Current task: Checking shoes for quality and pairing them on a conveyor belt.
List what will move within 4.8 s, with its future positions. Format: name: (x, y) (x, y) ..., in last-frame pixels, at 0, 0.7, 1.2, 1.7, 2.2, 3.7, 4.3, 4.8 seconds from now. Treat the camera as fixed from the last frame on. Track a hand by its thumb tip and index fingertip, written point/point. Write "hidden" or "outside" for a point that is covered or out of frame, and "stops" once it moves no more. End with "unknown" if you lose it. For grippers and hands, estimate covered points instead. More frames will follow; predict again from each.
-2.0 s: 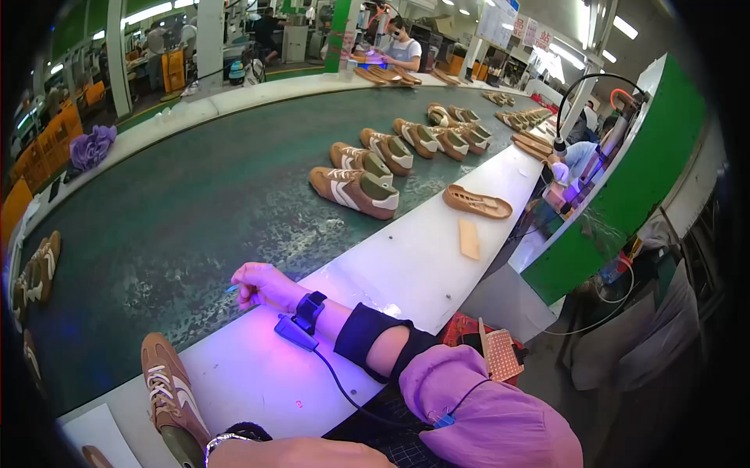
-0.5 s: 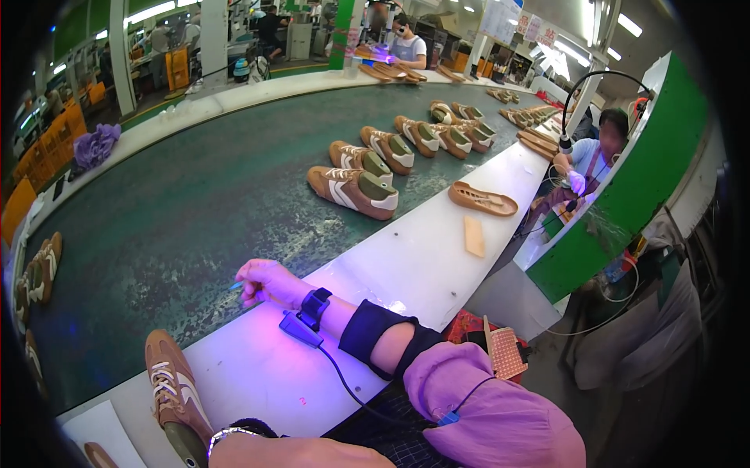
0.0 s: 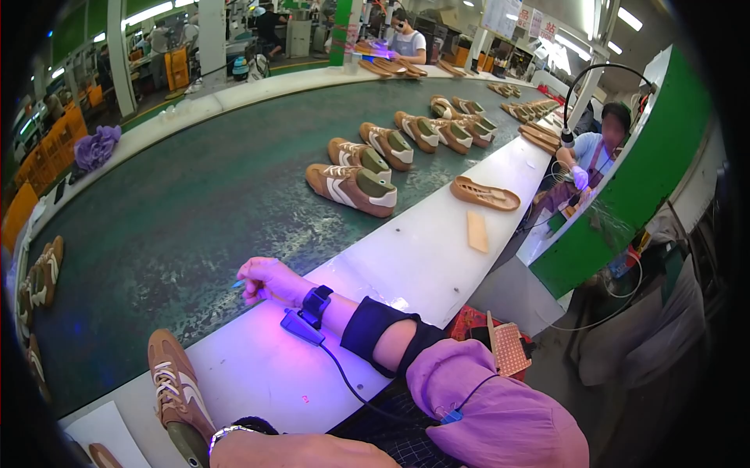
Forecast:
thin pen with blue tip: (240, 284) (246, 281) (249, 279) (252, 278) (256, 274) hidden (266, 268) (268, 265)
right hand: (244, 269)/(243, 275) (249, 267)/(247, 273) (254, 264)/(252, 271) (256, 262)/(253, 269) (260, 259)/(257, 266) unknown

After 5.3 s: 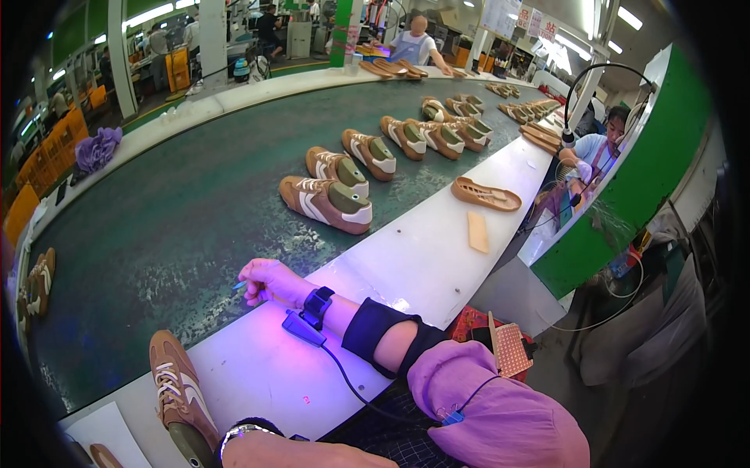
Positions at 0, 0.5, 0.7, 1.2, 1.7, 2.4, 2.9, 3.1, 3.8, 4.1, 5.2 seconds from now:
brown sneaker with white stripes: (180, 393) (180, 393) (180, 393) (180, 393) (180, 393) (180, 393) (180, 393) (180, 393) (141, 419) (138, 419) (146, 428)
brown sneaker with white stripes: (326, 204) (326, 204) (326, 204) (326, 204) (326, 204) (302, 214) (300, 268) (289, 322) (176, 405) stops
brown sneaker with white stripes: (337, 168) (337, 168) (337, 168) (337, 168) (337, 168) (337, 168) (337, 168) (337, 168) (337, 168) (337, 168) (322, 210)
left hand: outside outside outside (374, 455)/(363, 454) (276, 296)/(283, 306) (241, 297)/(247, 301) (246, 298)/(251, 292) (264, 383)/(251, 353) (168, 451)/(130, 423) (175, 442)/(125, 413) (263, 362)/(227, 315)

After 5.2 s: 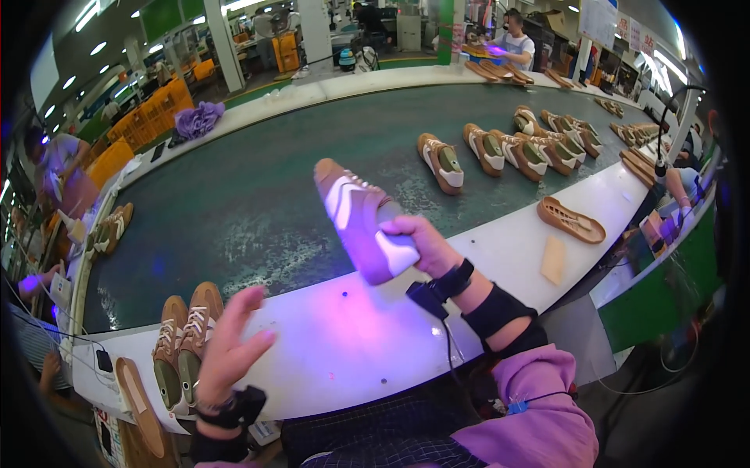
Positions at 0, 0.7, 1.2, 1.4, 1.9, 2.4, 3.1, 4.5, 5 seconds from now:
brown sneaker with white stripes: (366, 222) (318, 260) (326, 265) (318, 264) (284, 271) (295, 275) (288, 269) (312, 285) (236, 342)
brown sneaker with white stripes: (441, 163) (441, 163) (441, 163) (441, 163) (441, 163) (436, 162) (402, 179) (428, 263) (438, 257)
left hand: (270, 334)/(259, 291) (310, 301)/(320, 269) (328, 307)/(328, 271) (311, 305)/(322, 269) (252, 273)/(302, 263) (274, 278)/(309, 272) (262, 279)/(315, 262) (292, 324)/(320, 284) (222, 397)/(251, 338)
right hand: (385, 225)/(369, 224) (354, 276)/(336, 267) (363, 281)/(342, 270) (352, 290)/(337, 267) (411, 180)/(423, 167) (437, 169)/(445, 168) (433, 192)/(415, 190) (454, 291)/(465, 268) (468, 278)/(472, 262)

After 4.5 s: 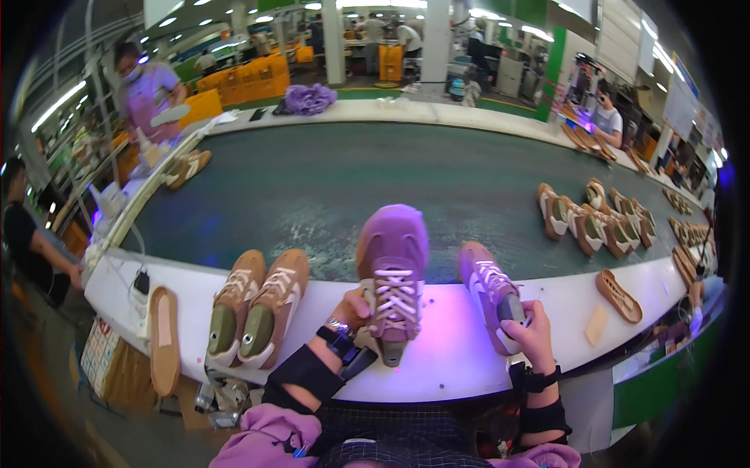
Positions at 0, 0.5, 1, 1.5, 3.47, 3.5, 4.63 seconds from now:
brown sneaker with white stripes: (393, 281) (325, 301) (166, 389) (133, 431) (218, 452) (217, 452) (131, 305)
left hand: (363, 308)/(397, 283) (286, 347)/(330, 306) (158, 415)/(179, 378) (123, 440)/(125, 422) (202, 464)/(215, 445) (199, 462)/(211, 445) (111, 291)/(122, 288)
right hand: (506, 325)/(520, 310) (520, 318)/(526, 306) (532, 303)/(540, 288) (500, 277)/(505, 258) (370, 284)/(367, 272) (372, 285)/(368, 271) (430, 296)/(435, 295)

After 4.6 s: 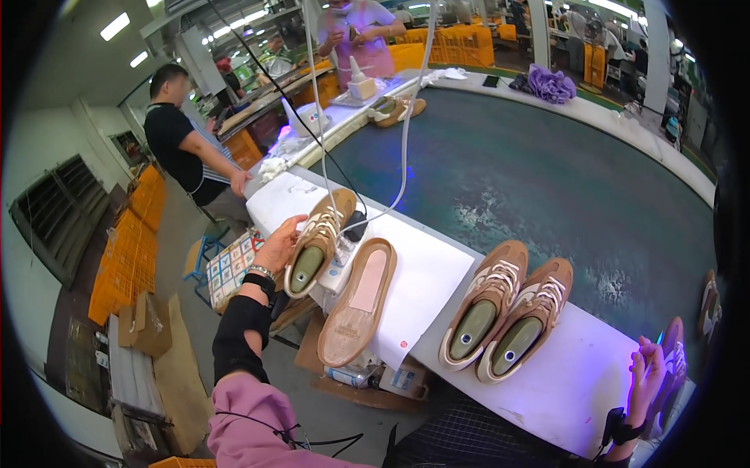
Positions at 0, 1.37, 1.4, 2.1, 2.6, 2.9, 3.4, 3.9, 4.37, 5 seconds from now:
brown sneaker with white stripes: hidden hidden hidden hidden hidden hidden hidden (703, 297) (691, 291) (661, 305)
left hand: (299, 220)/(313, 219) (483, 368)/(482, 313) (502, 375)/(502, 319) (650, 392)/(653, 370) (674, 390)/(672, 378) (670, 376)/(667, 374) (622, 316)/(625, 321) (619, 309)/(618, 315) (618, 307)/(622, 314) (640, 301)/(641, 288)

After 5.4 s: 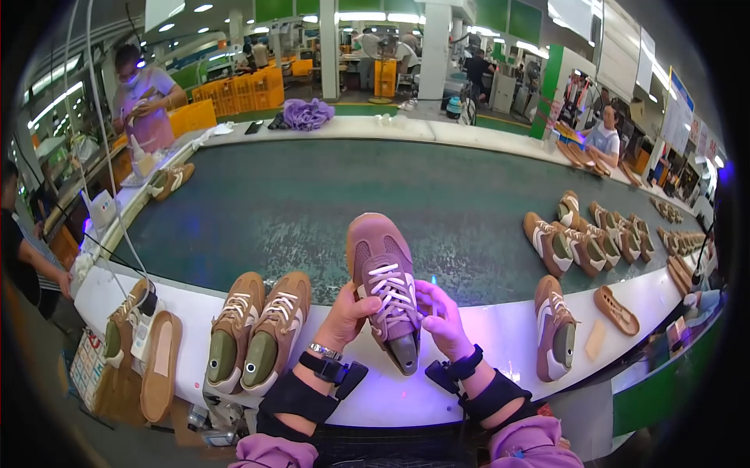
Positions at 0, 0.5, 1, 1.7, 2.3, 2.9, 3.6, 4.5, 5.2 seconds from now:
brown sneaker with white stripes: (277, 331) (277, 331) (293, 325) (347, 310) (364, 300) (335, 285) (333, 280) stops
brown sneaker with white stripes: (384, 290) (441, 292) (435, 292) (429, 288) (424, 306) (443, 294) (448, 283) (448, 283) (454, 285)
left hand: (377, 301)/(384, 271) (351, 323)/(335, 286) (313, 388)/(287, 345) (341, 313)/(351, 295) (343, 309)/(366, 291) (314, 275)/(331, 261) (313, 274)/(328, 268) stops
right hand: (422, 321)/(412, 282) (474, 292)/(444, 286) (465, 289)/(439, 279) (461, 284)/(435, 276) (453, 308)/(417, 290) (473, 279)/(452, 266) (476, 280)/(462, 272) stops

